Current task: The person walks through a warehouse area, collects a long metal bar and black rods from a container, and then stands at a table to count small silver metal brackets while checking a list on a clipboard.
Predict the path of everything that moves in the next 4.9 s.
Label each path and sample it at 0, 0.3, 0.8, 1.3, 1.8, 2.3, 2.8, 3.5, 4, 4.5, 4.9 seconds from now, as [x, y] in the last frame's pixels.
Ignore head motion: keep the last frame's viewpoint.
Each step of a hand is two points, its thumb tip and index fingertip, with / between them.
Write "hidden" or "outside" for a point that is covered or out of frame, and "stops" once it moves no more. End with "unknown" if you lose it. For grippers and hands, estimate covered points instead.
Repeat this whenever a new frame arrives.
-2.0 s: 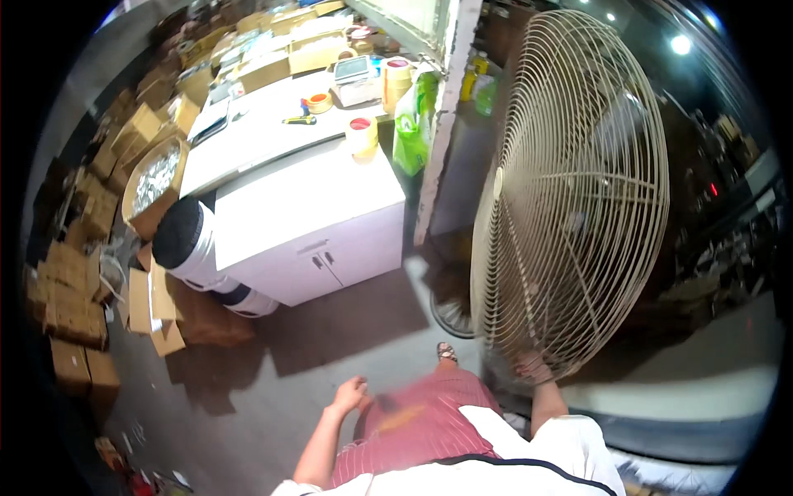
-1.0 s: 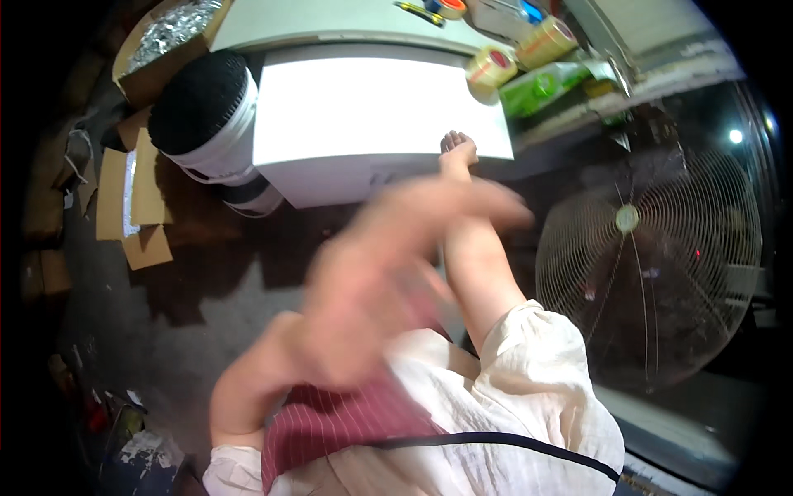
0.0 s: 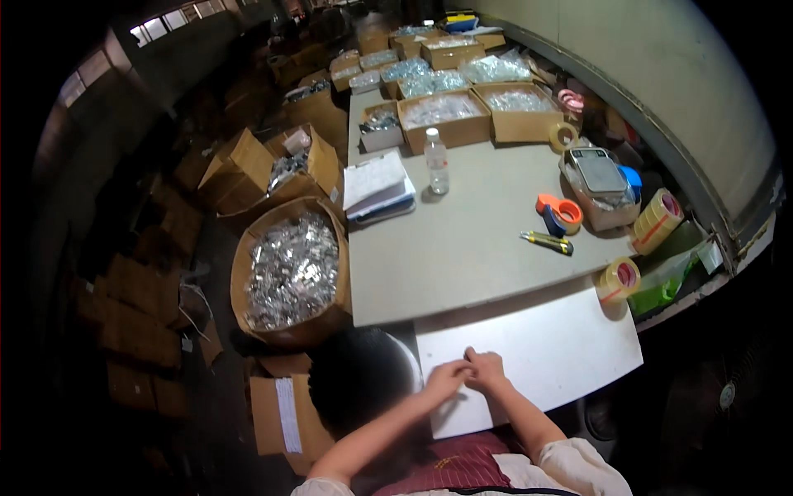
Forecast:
blue clipboard with papers: [378, 188] [378, 188] [378, 188] [378, 188] [378, 188] [399, 190] [388, 230] [435, 339] [316, 481] outside outside
left hand: [478, 373]/[483, 370] [426, 310]/[430, 298] [448, 300]/[441, 273] [397, 254]/[399, 254] [349, 192]/[357, 198] [362, 212]/[361, 207] [357, 292]/[353, 284] [409, 426]/[404, 407] outside outside outside
right hand: [476, 364]/[478, 359] [478, 364]/[479, 361] [477, 364]/[478, 361] [473, 365]/[475, 361] [477, 365]/[481, 358] [471, 366]/[473, 360] [475, 365]/[479, 361] [484, 319]/[469, 316] [350, 455]/[332, 435] outside [233, 492]/[231, 483]

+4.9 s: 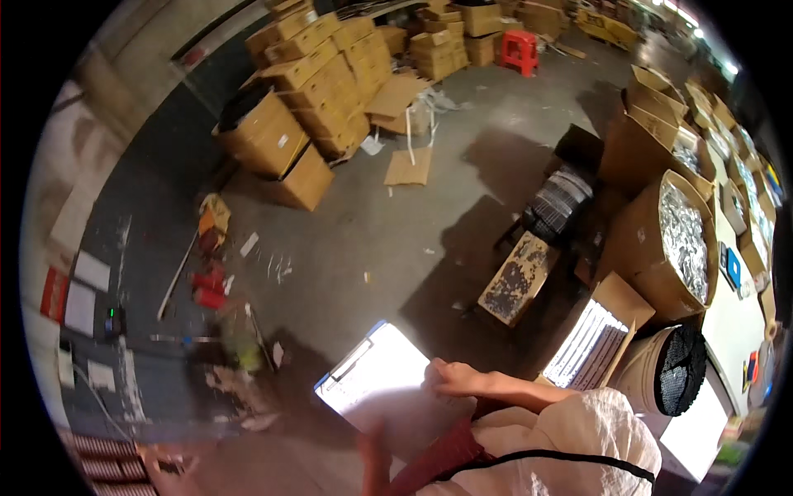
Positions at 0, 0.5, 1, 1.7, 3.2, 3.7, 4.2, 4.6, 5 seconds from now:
blue clipboard with papers: [390, 391] [340, 233] [425, 112] [493, 56] [686, 107] [715, 175] [722, 193] stops
small cardboard box of metal brackets: [732, 213] [732, 213] [732, 213] [732, 213] [732, 213] [732, 213] [733, 216] [733, 234] [732, 247]
left hand: [380, 422]/[377, 412] [326, 264]/[335, 267] [407, 133]/[404, 135] [486, 63]/[479, 66] [679, 103]/[681, 110] [704, 152]/[708, 157] [709, 176]/[714, 183] [714, 184]/[720, 194] [725, 196]/[727, 198]
right hand: [432, 388]/[431, 370] [390, 262]/[390, 260] [429, 152]/[429, 152] [510, 90]/[509, 93] [682, 111]/[683, 118] [713, 180]/[714, 186] [724, 198]/[716, 198] [726, 213]/[718, 215] [724, 221]/[716, 224]

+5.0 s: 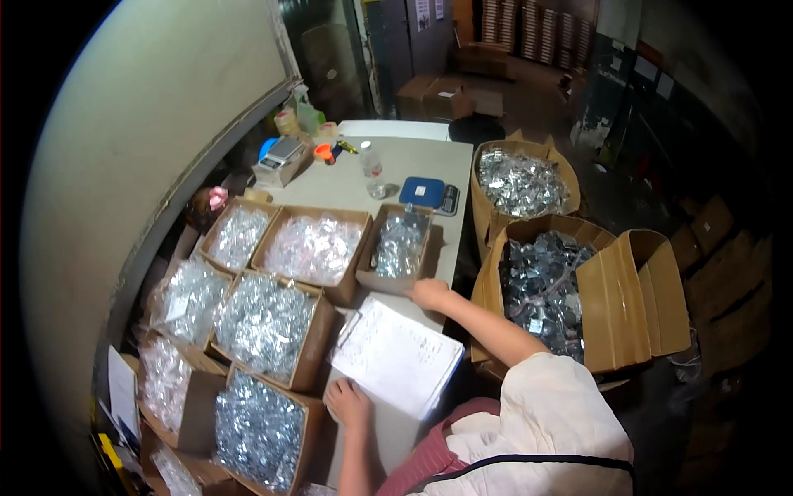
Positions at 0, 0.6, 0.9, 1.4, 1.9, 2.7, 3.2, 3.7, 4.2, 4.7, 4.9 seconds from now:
left hand: [356, 387]/[351, 383] [349, 388]/[342, 385] [350, 386]/[346, 383] [355, 403]/[351, 395] [538, 400]/[535, 397] [639, 298]/[637, 299] [616, 273]/[614, 276] [569, 174]/[564, 176] [532, 166]/[522, 168] [512, 166]/[509, 171] [510, 170]/[510, 176]
right hand: [406, 293]/[419, 295] [419, 325]/[418, 322] [446, 435]/[441, 431] [588, 447]/[585, 445] [677, 444]/[672, 443] [731, 264]/[726, 265] [717, 206]/[712, 207] [674, 126]/[674, 130] [585, 111]/[582, 113] [540, 109]/[532, 111] [519, 108]/[510, 110]

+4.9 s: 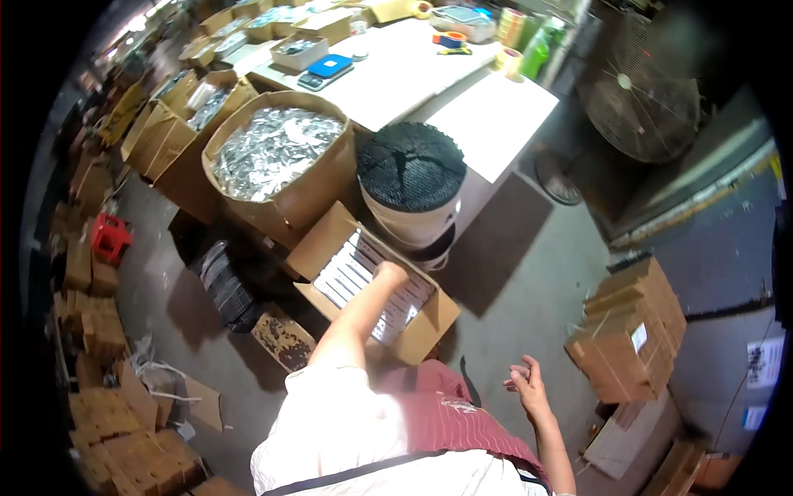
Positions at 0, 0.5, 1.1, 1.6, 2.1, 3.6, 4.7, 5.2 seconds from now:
long white metal bars: hidden hidden [394, 292] [388, 309] [381, 301] [364, 300] [387, 137] [392, 183]
bunch of black rods: hidden hidden hidden hidden hidden [399, 154] [411, 55] [391, 110]
left hand: [406, 282]/[400, 283] [413, 280]/[407, 286] [416, 304]/[411, 307] [433, 323]/[421, 311] [418, 321]/[410, 313] [409, 299]/[398, 298] [426, 150]/[404, 140] [439, 185]/[431, 185]
right hand: [515, 376]/[523, 360] [488, 277]/[481, 249] [447, 169]/[438, 155] [417, 178]/[405, 178] [425, 174]/[414, 175] [413, 154]/[407, 153] outside/[382, 1] [356, 41]/[343, 48]

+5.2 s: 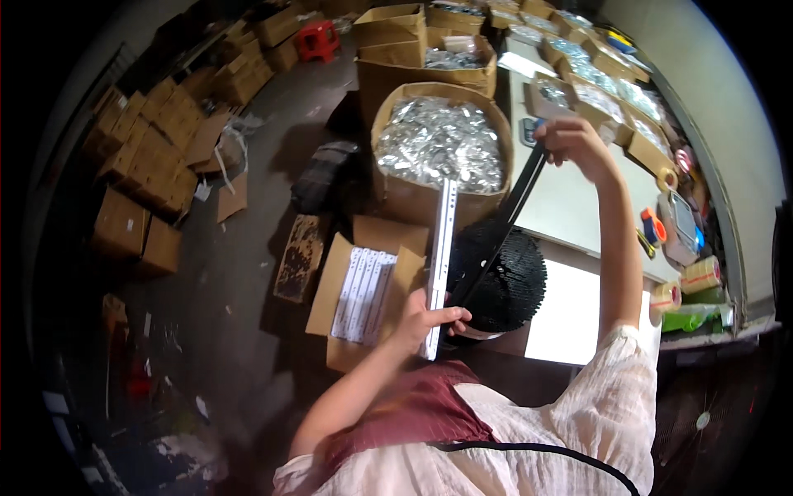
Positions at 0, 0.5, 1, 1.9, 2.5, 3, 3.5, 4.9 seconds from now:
long white metal bars: [439, 269] [305, 343] [203, 369] [164, 214] [194, 130] [245, 78] [298, 39] [463, 22]
bunch of black rods: [502, 226] [340, 288] [218, 322] [186, 191] [211, 130] [260, 77] [311, 41] [467, 23]
left hand: [458, 312]/[460, 304] [334, 369]/[338, 361] [218, 382]/[223, 380] [170, 229]/[174, 227] [189, 142]/[194, 143] [238, 91]/[242, 92] [287, 48]/[291, 50] [449, 21]/[450, 25]
right hand: [549, 142]/[535, 136] [339, 297]/[340, 290] [217, 340]/[218, 338] [182, 183]/[183, 182] [210, 122]/[213, 123] [261, 74]/[261, 77] [307, 40]/[309, 43] [467, 21]/[467, 23]

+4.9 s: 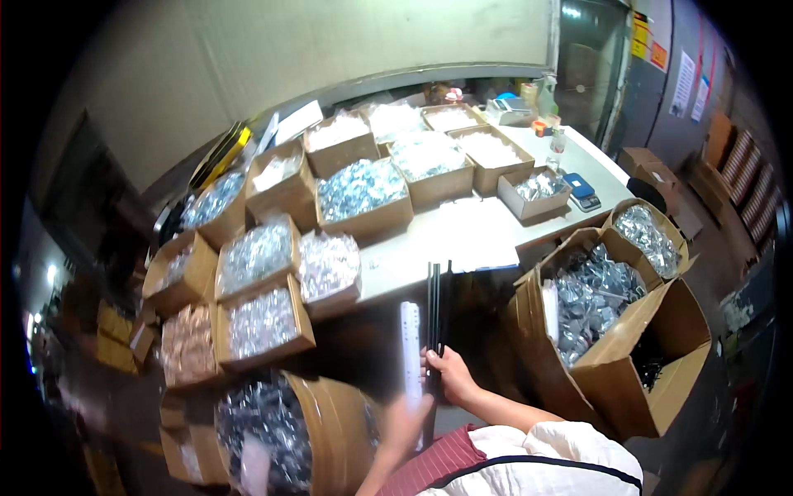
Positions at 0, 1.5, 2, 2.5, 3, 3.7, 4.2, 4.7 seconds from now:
long white metal bars: [411, 370] [540, 185] [544, 176] [498, 159] [494, 152] stops
bunch of black rods: [435, 347] [544, 181] [545, 169] [502, 159] stops
left hand: [430, 400]/[425, 398] [456, 240]/[451, 218] [435, 246]/[431, 227] [431, 245]/[424, 228] [425, 250]/[416, 233] [428, 258]/[428, 242] [423, 242]/[424, 233] [424, 243]/[424, 232]
right hand: [428, 350]/[424, 352] [540, 183]/[544, 184] [540, 176]/[544, 175] [495, 151]/[496, 158] [521, 177]/[521, 173] [484, 253]/[487, 246] [519, 195]/[524, 187] [532, 203]/[543, 189]

